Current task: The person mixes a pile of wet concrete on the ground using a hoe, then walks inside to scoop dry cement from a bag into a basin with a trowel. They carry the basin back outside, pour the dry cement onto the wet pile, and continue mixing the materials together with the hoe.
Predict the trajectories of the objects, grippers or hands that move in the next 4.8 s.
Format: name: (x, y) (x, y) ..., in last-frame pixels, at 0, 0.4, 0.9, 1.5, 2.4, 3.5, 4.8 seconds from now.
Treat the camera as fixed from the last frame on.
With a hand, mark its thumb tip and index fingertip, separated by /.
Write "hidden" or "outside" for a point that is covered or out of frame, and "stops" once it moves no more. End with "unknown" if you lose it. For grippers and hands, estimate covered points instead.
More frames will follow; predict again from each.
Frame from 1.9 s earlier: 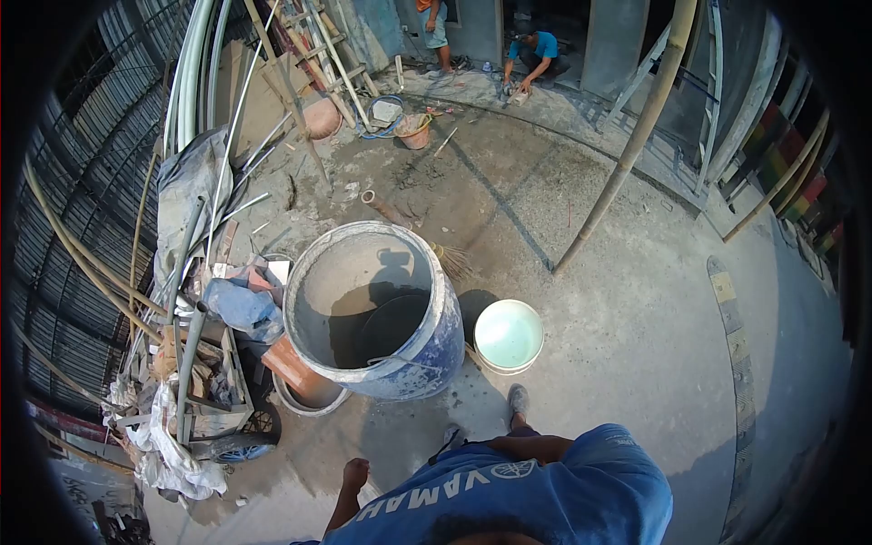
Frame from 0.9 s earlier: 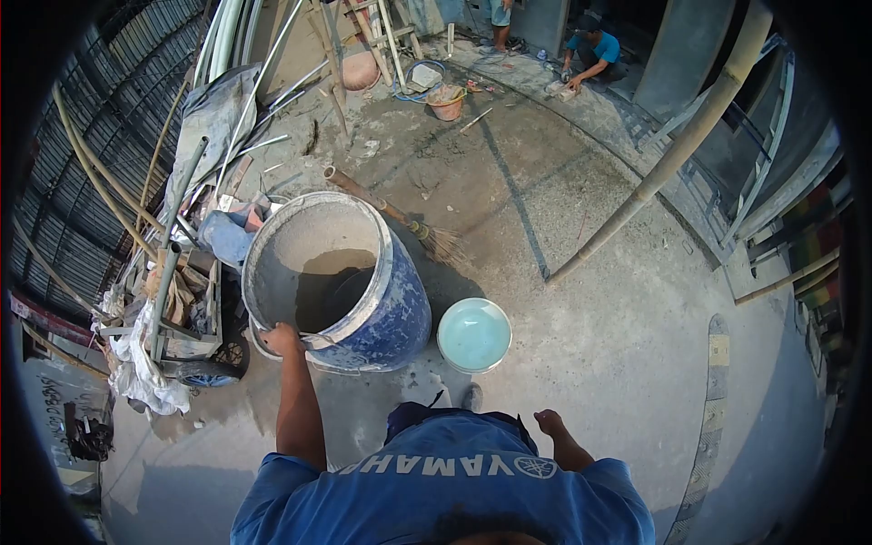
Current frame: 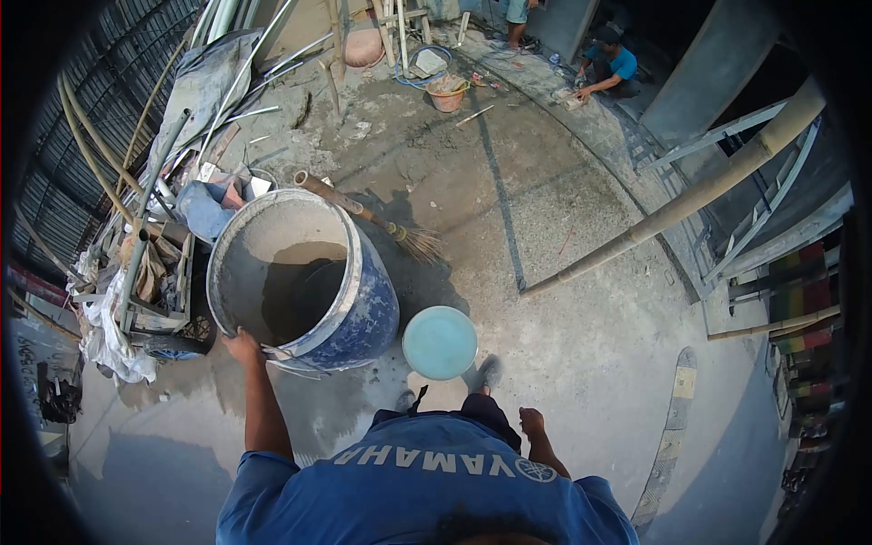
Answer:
stick broom with wooden handle: (371, 217) (371, 217) (371, 217) (355, 202) (291, 229) (324, 175) (324, 175)
thin flat stick: (474, 116) (474, 116) (474, 116) (474, 116) (474, 116) (474, 116) (370, 108)
left hand: (239, 326)/(222, 332) (237, 331)/(224, 349) (460, 271)/(447, 268) (287, 143)/(286, 149) (219, 185)/(207, 209) (380, 112)/(359, 104) (354, 114)/(340, 120)
right hand: (517, 409)/(519, 411) (590, 347)/(589, 350) (547, 269)/(547, 268) (534, 161)/(534, 165) (479, 107)/(482, 112) (468, 102)/(470, 108) (374, 111)/(378, 112)

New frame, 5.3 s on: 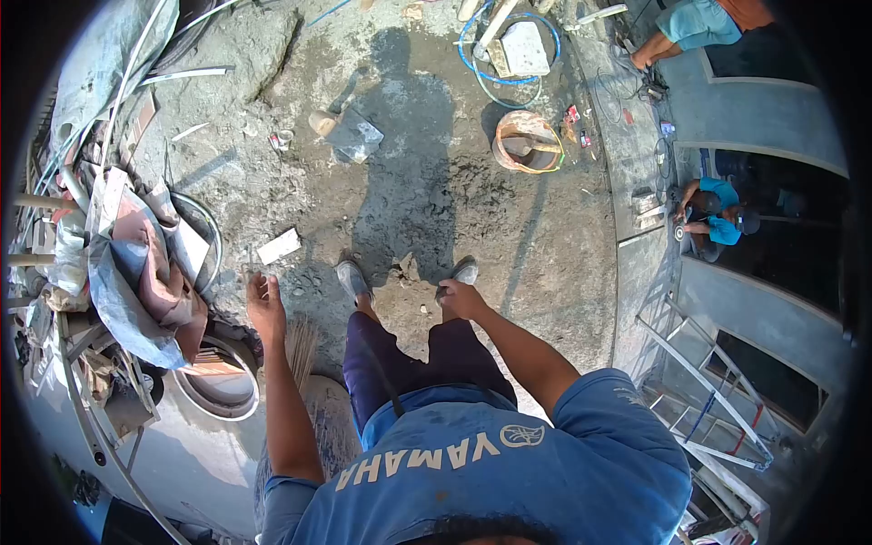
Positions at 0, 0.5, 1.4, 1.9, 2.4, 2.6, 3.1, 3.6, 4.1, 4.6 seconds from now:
thin flat stick: (247, 277) (270, 299) stops
hoe with wooden handle: (331, 128) (324, 121) (309, 152) (329, 199) (477, 239) (517, 222) (492, 239) (464, 263) (481, 229) (445, 281)
orange bucket with yellow handle: (526, 142) (526, 142) (409, 89) (357, 73) stops
left hand: (273, 277)/(260, 273) (316, 120)/(295, 112) (307, 177)/(297, 169) (341, 255)/(336, 241) (440, 353)/(436, 341) (466, 290)/(461, 283) (442, 313)/(439, 306) (435, 345)/(428, 339) (460, 283)/(454, 282) (426, 362)/(419, 359)
right hand: (440, 299)/(442, 282) (551, 221)/(545, 233) (415, 108)/(422, 111) (315, 149)/(329, 153) (480, 194)/(483, 197) (538, 170)/(537, 173) (510, 201)/(510, 204) (477, 222)/(479, 226) (497, 182)/(496, 186) (455, 239)/(457, 243)

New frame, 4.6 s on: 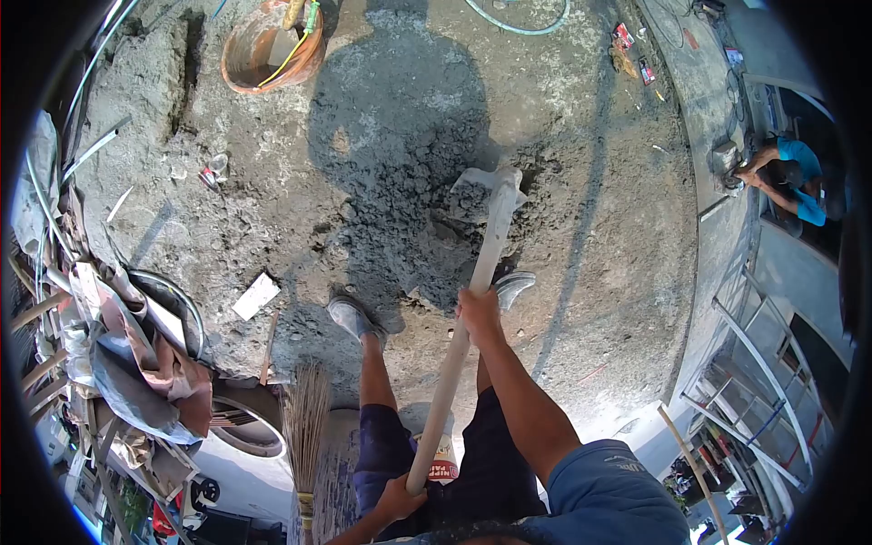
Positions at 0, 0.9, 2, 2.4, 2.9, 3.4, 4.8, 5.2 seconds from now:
hoe with wooden handle: (462, 334) (435, 332) (443, 355) (558, 278) (462, 332) (580, 187) (601, 247) (492, 337)
left hand: (426, 486)/(420, 471) (428, 493)/(424, 488) (441, 506)/(437, 497) (469, 401)/(469, 381) (382, 487)/(372, 474) (532, 296)/(526, 285) (553, 369)/(545, 359) (377, 471)/(372, 452)
right hand: (463, 288)/(468, 291) (428, 284)/(444, 280) (435, 312)/(447, 305) (591, 217)/(588, 226) (468, 304)/(480, 299) (599, 120)/(603, 127) (616, 185)/(613, 192) (510, 296)/(518, 299)

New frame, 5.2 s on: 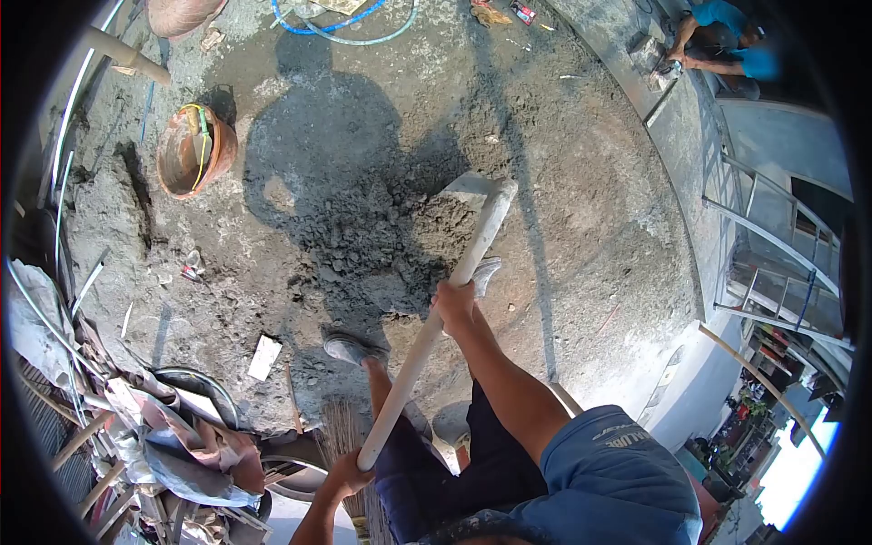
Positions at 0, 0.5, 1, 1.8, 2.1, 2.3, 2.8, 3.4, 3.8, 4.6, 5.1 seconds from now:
hoe with wooden handle: (436, 322) (539, 194) (497, 251) (457, 318) (378, 371) (418, 335) (431, 369) (433, 355) (415, 362) (403, 357) (270, 308)
left hand: (375, 471)/(369, 455) (477, 300)/(475, 286) (436, 371)/(429, 352) (370, 451)/(367, 434) (350, 487)/(345, 472) (373, 462)/(368, 444) (466, 494)/(459, 481) (453, 487)/(447, 474) (454, 480)/(448, 470) (500, 477)/(493, 467) (361, 369)/(362, 360)
right hand: (441, 279)/(453, 278) (560, 141)/(561, 146) (516, 191)/(516, 198) (474, 260)/(486, 257) (381, 329)/(402, 321) (413, 293)/(433, 279) (409, 330)/(419, 318) (414, 316)/(431, 296) (400, 319)/(413, 305) (376, 330)/(380, 314) (224, 280)/(227, 257)

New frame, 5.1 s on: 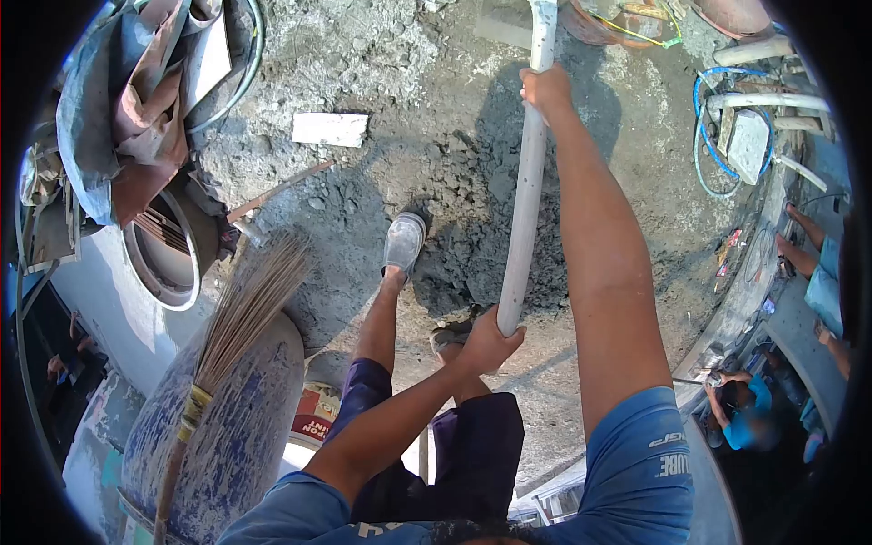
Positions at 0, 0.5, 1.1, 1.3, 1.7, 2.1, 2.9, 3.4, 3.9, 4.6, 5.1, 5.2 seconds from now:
hoe with wooden handle: (531, 163) (523, 229) (585, 258) (549, 167) (560, 241) (551, 372) (505, 337) (613, 456) (622, 469) (710, 429) (694, 440) (681, 446)
left hand: (525, 330)/(512, 314) (549, 409)/(536, 406) (533, 460)/(526, 456) (509, 330)/(504, 328) (550, 419)/(544, 417) outside/(467, 542) (238, 365)/(238, 347) (108, 448)/(131, 360) (590, 495)/(612, 436) (735, 405)/(739, 371) (741, 400)/(741, 375) (737, 411)/(743, 385)
right hand: (521, 69)/(543, 70) (501, 133)/(521, 128) (587, 211)/(595, 206) (555, 117)/(573, 117) (551, 164)/(572, 162) (553, 323)/(563, 319) (546, 331)/(541, 337) (650, 431)/(615, 416) (458, 528)/(452, 514) (477, 492)/(451, 468) (304, 463)/(291, 428) (347, 442)/(331, 406)

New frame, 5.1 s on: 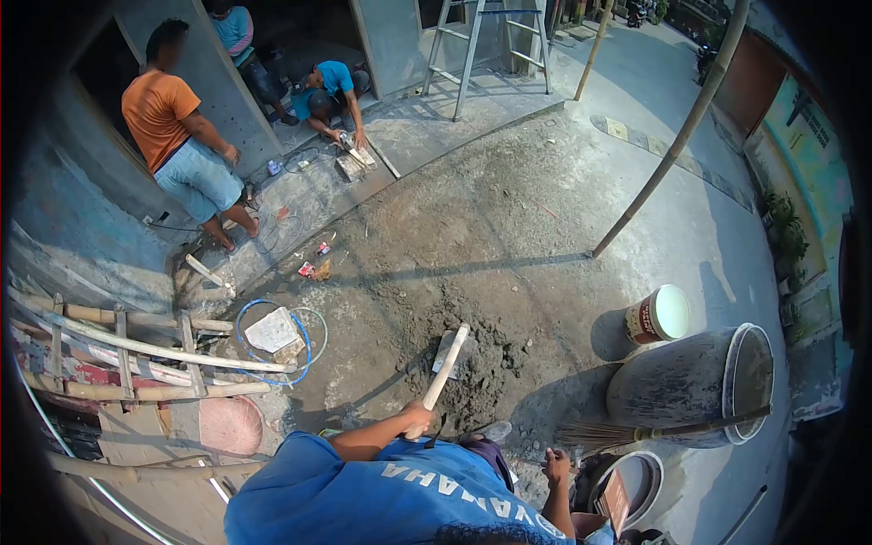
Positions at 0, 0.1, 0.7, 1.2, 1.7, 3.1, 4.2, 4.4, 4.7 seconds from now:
hoe with wooden handle: (443, 373) (450, 377) (441, 383) (482, 358) (478, 351) (442, 314) (394, 295) (393, 300) (425, 356)
left hand: (433, 416)/(430, 417) (437, 418)/(432, 419) (384, 435)/(375, 423) (397, 402)/(397, 397) (402, 403)/(402, 398) (433, 376)/(430, 378) (412, 358)/(409, 360) (417, 356)/(416, 359) (439, 418)/(439, 421)
right hand: (547, 449)/(550, 449) (541, 436)/(544, 437) (458, 360)/(463, 373) (512, 334)/(511, 337) (503, 322)/(502, 324) (449, 273)/(451, 277) (382, 255)/(392, 252) (381, 272)/(390, 266) (421, 336)/(431, 335)

